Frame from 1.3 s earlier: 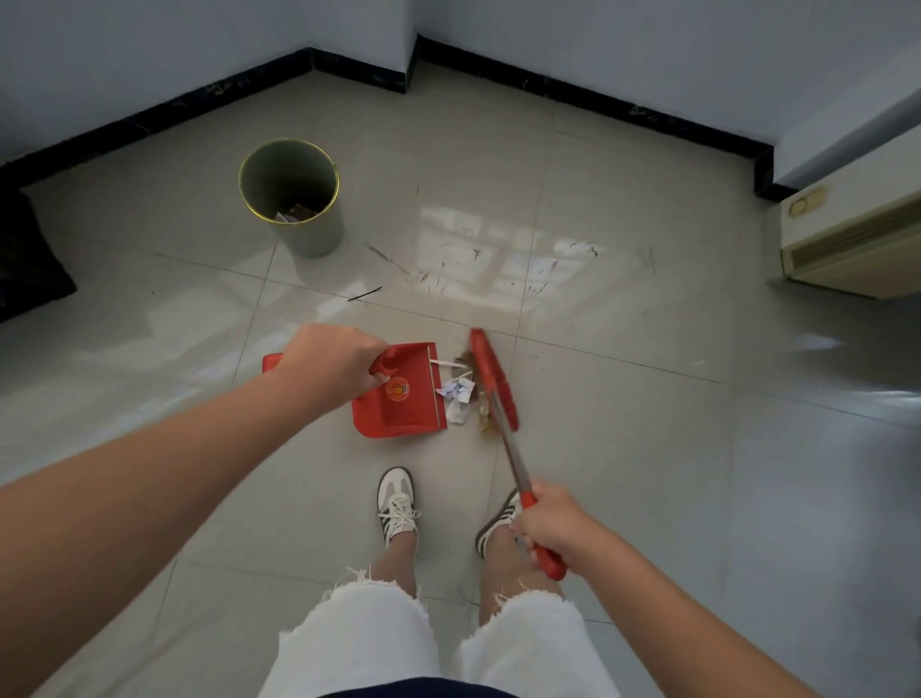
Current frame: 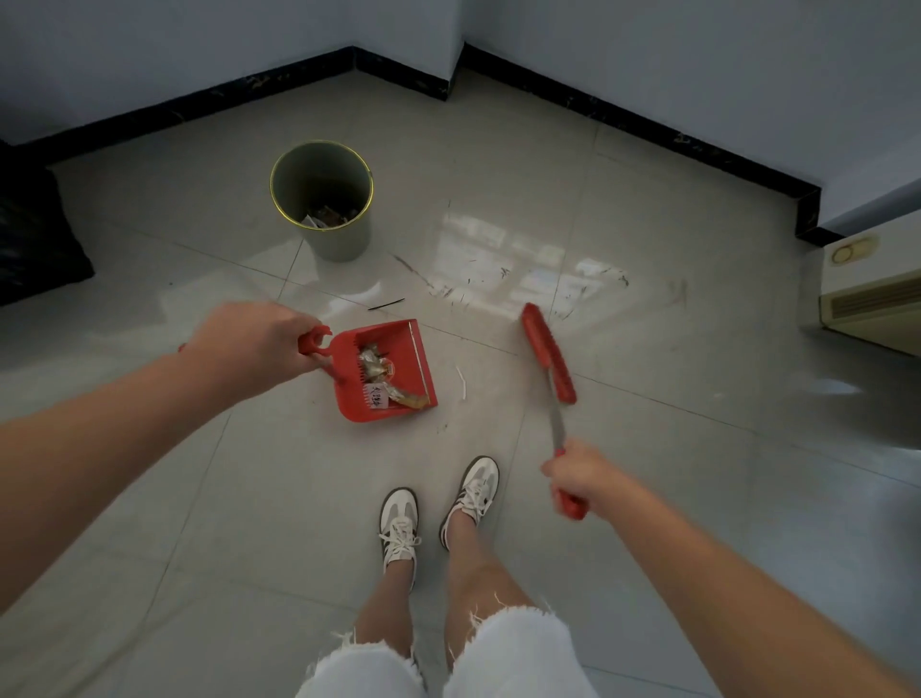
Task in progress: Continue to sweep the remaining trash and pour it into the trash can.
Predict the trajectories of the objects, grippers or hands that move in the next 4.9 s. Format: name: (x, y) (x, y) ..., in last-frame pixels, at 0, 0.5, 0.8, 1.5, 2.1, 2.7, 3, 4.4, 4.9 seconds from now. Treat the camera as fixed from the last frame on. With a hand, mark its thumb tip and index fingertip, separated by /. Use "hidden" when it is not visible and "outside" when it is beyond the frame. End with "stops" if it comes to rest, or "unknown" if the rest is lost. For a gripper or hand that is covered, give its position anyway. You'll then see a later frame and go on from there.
red broom with metal handle: (555, 407) (430, 422) (527, 376) (447, 365) (581, 358) (667, 369) (607, 376) (507, 329) (530, 296)
red long-handled dustpan: (371, 370) (352, 379) (332, 385) (361, 342) (379, 341) (432, 204) (352, 168) (253, 109) outside
pile of paper scraps: (376, 377) (370, 373) (360, 372) (390, 357) (379, 347) (418, 227) (381, 195) (344, 221) (344, 221)
yellowish-brown scrap: (407, 399) (375, 399) (372, 398) (392, 372) (394, 371) (400, 230) (372, 212) (292, 230) (292, 230)
left hand: (332, 352)/(312, 338) (328, 375)/(309, 370) (284, 368)/(267, 358) (361, 315)/(336, 316) (339, 329)/(316, 327) (83, 322)/(102, 373) (75, 360)/(113, 409) (270, 399)/(282, 422) (201, 398)/(224, 432)
right hand: (554, 474)/(557, 474) (505, 526)/(486, 502) (609, 475)/(594, 412) (490, 456)/(481, 448) (696, 473)/(666, 410) (746, 424)/(762, 415) (722, 443)/(749, 432) (610, 369)/(589, 362) (635, 329)/(623, 317)

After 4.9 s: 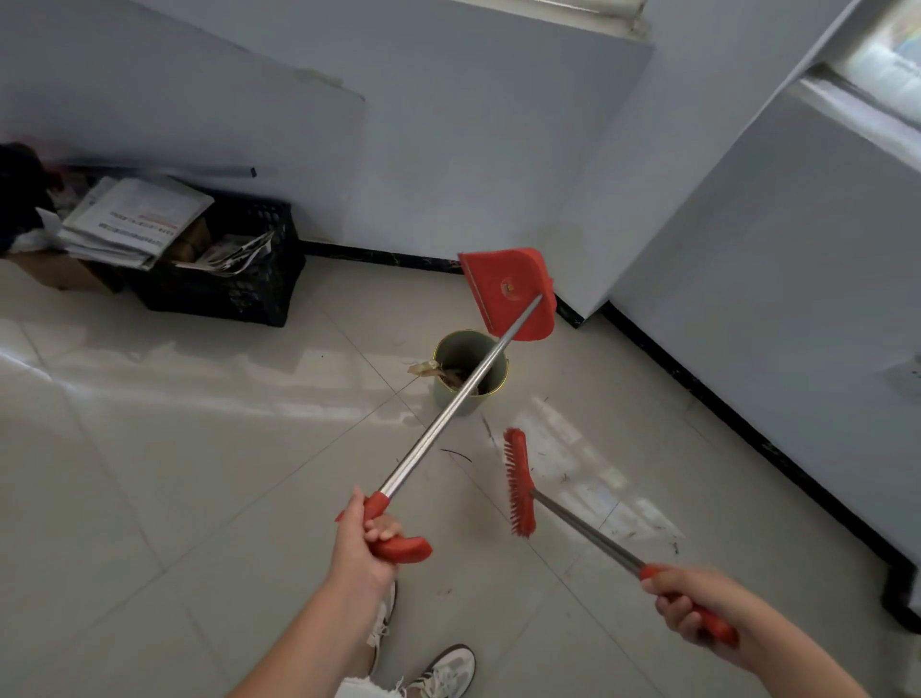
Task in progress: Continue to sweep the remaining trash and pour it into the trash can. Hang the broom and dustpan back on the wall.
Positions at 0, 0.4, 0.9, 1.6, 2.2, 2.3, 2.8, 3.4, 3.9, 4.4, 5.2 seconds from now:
red broom with metal handle: (583, 528) (674, 537) (698, 556) (571, 454) (545, 422) (540, 419) (545, 424) (693, 369) (819, 166) (748, 58) (707, 71)
red long-handled dustpan: (508, 299) (655, 342) (576, 486) (531, 459) (530, 421) (528, 416) (537, 425) (635, 411) (765, 243) (702, 93) (664, 112)
left hand: (359, 480)/(362, 509) (420, 312)/(401, 335) (554, 447)/(533, 440) (534, 474)/(541, 455) (540, 450)/(544, 440) (537, 449)/(544, 438) (528, 446)/(530, 447) (662, 366)/(651, 357) (805, 158)/(778, 141) (774, 21)/(765, 21) (719, 42)/(723, 31)
right hand: (651, 599)/(646, 585) (727, 609)/(720, 596) (725, 624)/(733, 616) (582, 470)/(588, 463) (543, 453)/(539, 445) (538, 449)/(534, 444) (557, 438)/(542, 448) (690, 345)/(696, 330) (839, 83)/(834, 74) outside outside

